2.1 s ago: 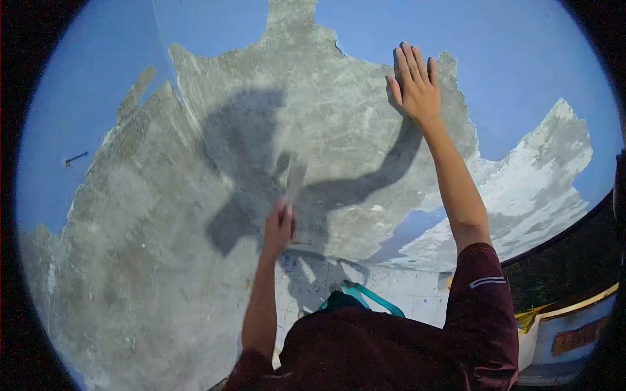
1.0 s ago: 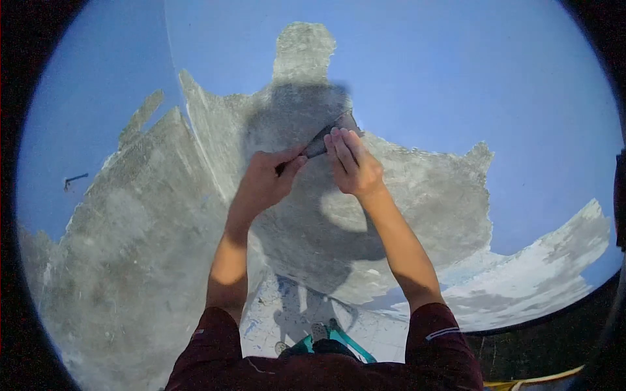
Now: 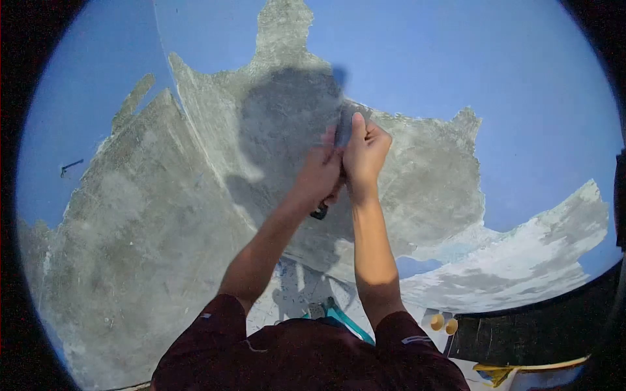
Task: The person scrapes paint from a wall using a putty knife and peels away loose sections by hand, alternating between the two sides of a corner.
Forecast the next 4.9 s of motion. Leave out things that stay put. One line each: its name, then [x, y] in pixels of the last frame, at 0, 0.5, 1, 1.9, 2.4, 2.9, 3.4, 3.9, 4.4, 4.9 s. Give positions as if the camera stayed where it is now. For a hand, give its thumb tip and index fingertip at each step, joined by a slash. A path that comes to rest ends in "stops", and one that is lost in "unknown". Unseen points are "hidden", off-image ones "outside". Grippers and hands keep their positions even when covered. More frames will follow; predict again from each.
metal putty knife with black handle: [339, 147] [332, 135] [338, 134] [374, 163] [372, 158] [390, 127] [381, 137] [395, 170] [397, 167] [401, 169]
left hand: [340, 147]/[345, 170] [328, 140]/[334, 152] [341, 132]/[345, 154] [373, 176]/[381, 192] [369, 166]/[371, 186] [393, 137]/[397, 153] [381, 145]/[383, 166] [399, 178]/[400, 193] [400, 174]/[404, 191] [410, 174]/[410, 191]
right hand: [359, 115]/[354, 140] [353, 111]/[338, 131] [358, 101]/[347, 125] [393, 128]/[380, 143] [390, 122]/[379, 141] [404, 84]/[389, 104] [404, 94]/[389, 110] [415, 130]/[405, 151] [411, 123]/[404, 147] [414, 116]/[403, 139]

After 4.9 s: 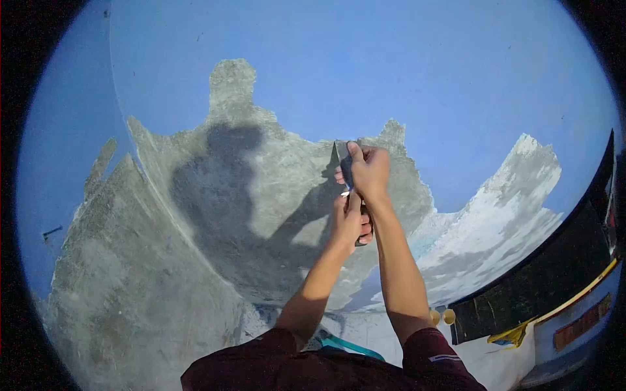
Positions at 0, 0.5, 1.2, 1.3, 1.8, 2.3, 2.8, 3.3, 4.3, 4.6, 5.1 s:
metal putty knife with black handle: [349, 185] [347, 183] [347, 186] [348, 183] [347, 188] [345, 183] [345, 153] [303, 246] [444, 234] [427, 238] [371, 336]
left hand: [357, 187]/[361, 201] [352, 187]/[358, 202] [349, 201]/[355, 211] [350, 202]/[357, 211] [351, 198]/[358, 206] [353, 200]/[356, 195] [351, 173]/[355, 171] [313, 265]/[317, 263] [272, 359]/[274, 363] [286, 355]/[287, 357] [280, 366]/[279, 367]
right hand: [349, 140]/[344, 160] [351, 141]/[348, 161] [346, 152]/[342, 165] [349, 165]/[343, 181] [354, 150]/[341, 164] [352, 148]/[342, 169] [351, 118]/[339, 140] [292, 248]/[303, 249] [449, 233]/[438, 246] [432, 234]/[422, 248] [369, 332]/[365, 336]

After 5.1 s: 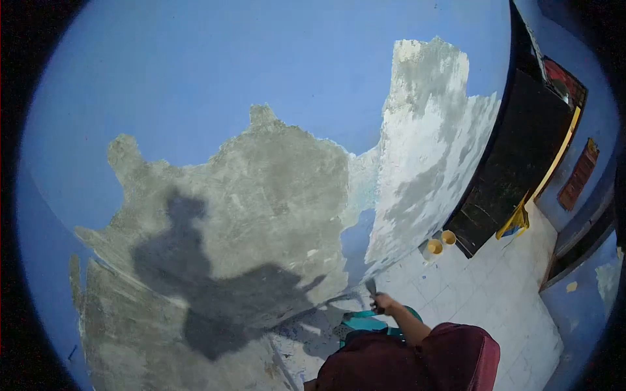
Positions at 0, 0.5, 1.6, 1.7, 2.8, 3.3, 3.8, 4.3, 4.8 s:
metal putty knife with black handle: [375, 295] [329, 240] [206, 210] [206, 212] [208, 201] [213, 195] [184, 212] [181, 204] [181, 201]
left hand: [318, 366]/[319, 367] [313, 361]/[315, 360] [240, 329]/[243, 326] [220, 295]/[223, 287] [216, 223]/[211, 211] [225, 218]/[219, 205] [187, 228]/[181, 219] [187, 225]/[182, 219] [184, 223]/[180, 220]
right hand: [370, 293]/[369, 298] [333, 246]/[334, 249] [205, 211]/[205, 217] [204, 206]/[204, 216] [219, 193]/[205, 174] [216, 186]/[204, 173] [191, 193]/[176, 181] [186, 191]/[175, 176] [184, 189]/[174, 173]

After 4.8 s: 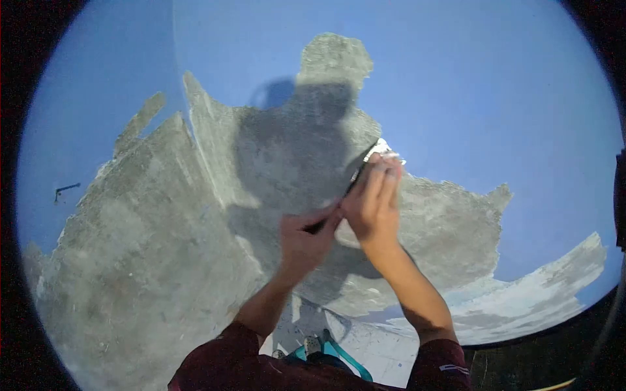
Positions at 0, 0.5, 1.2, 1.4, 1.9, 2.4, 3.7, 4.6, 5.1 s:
metal putty knife with black handle: [354, 188] [355, 194] [361, 192] [364, 195] [353, 194] [339, 168] [229, 305] [135, 257] [118, 165]
left hand: [334, 211]/[330, 201] [344, 216]/[346, 214] [349, 216]/[351, 227] [356, 218]/[354, 233] [345, 208]/[341, 226] [325, 190]/[314, 213] [232, 311]/[244, 309] [136, 268]/[133, 260] [118, 179]/[116, 178]
right hand: [370, 178]/[379, 155] [375, 183]/[379, 155] [374, 190]/[382, 158] [377, 193]/[383, 159] [364, 192]/[371, 173] [352, 171]/[360, 157] [269, 307]/[277, 310] [331, 243]/[342, 226] [386, 157]/[412, 132]

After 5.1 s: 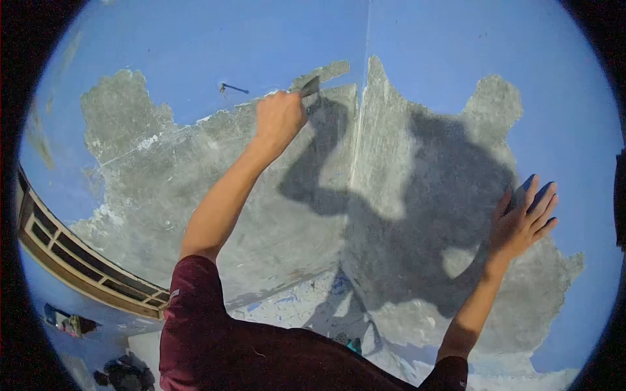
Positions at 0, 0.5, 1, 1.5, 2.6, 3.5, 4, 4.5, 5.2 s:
metal putty knife with black handle: [301, 94] [324, 91] [330, 87] [331, 85] [332, 102] [317, 93] [328, 91] [325, 92] [336, 89]
left hand: [297, 103]/[294, 103] [314, 104]/[312, 102] [322, 101]/[320, 100] [322, 98]/[318, 98] [334, 110]/[336, 112] [318, 109]/[315, 103] [326, 108]/[319, 106] [326, 113]/[321, 107] [334, 107]/[330, 99]
right hand: [512, 187]/[536, 174] [515, 189]/[535, 177] [514, 189]/[536, 179] [514, 190]/[536, 179] [515, 191]/[535, 180] [318, 95]/[327, 81] [319, 93]/[331, 82] [319, 93]/[331, 81] [332, 89]/[343, 75]

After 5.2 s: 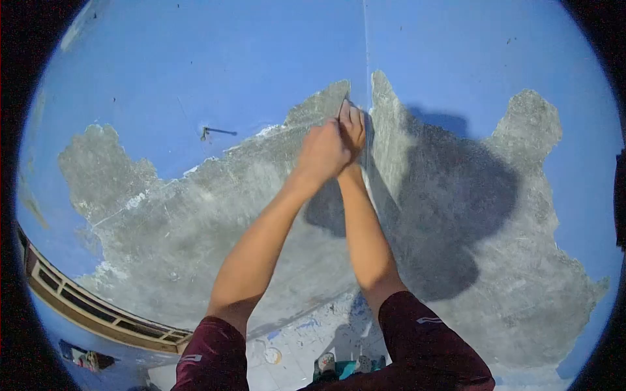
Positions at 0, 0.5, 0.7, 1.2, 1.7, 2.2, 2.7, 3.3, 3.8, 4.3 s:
metal putty knife with black handle: [339, 118] [349, 111] [350, 105] [321, 183] [375, 335] [413, 301] [410, 321] [317, 364] [222, 297] [192, 223]
left hand: [340, 142]/[334, 132] [352, 137]/[347, 132] [351, 136]/[347, 132] [325, 205]/[318, 188] outside [281, 382]/[279, 381] outside [321, 370]/[323, 370] [222, 309]/[228, 313] [193, 231]/[198, 235]
right hand: [333, 117]/[345, 99] [336, 116]/[348, 99] [340, 112]/[348, 97] [323, 174]/[325, 151] [366, 325]/[368, 315] [408, 284]/[417, 269] [404, 306]/[407, 298] [321, 356]/[313, 343] [458, 319]/[464, 309] [539, 311]/[560, 307]

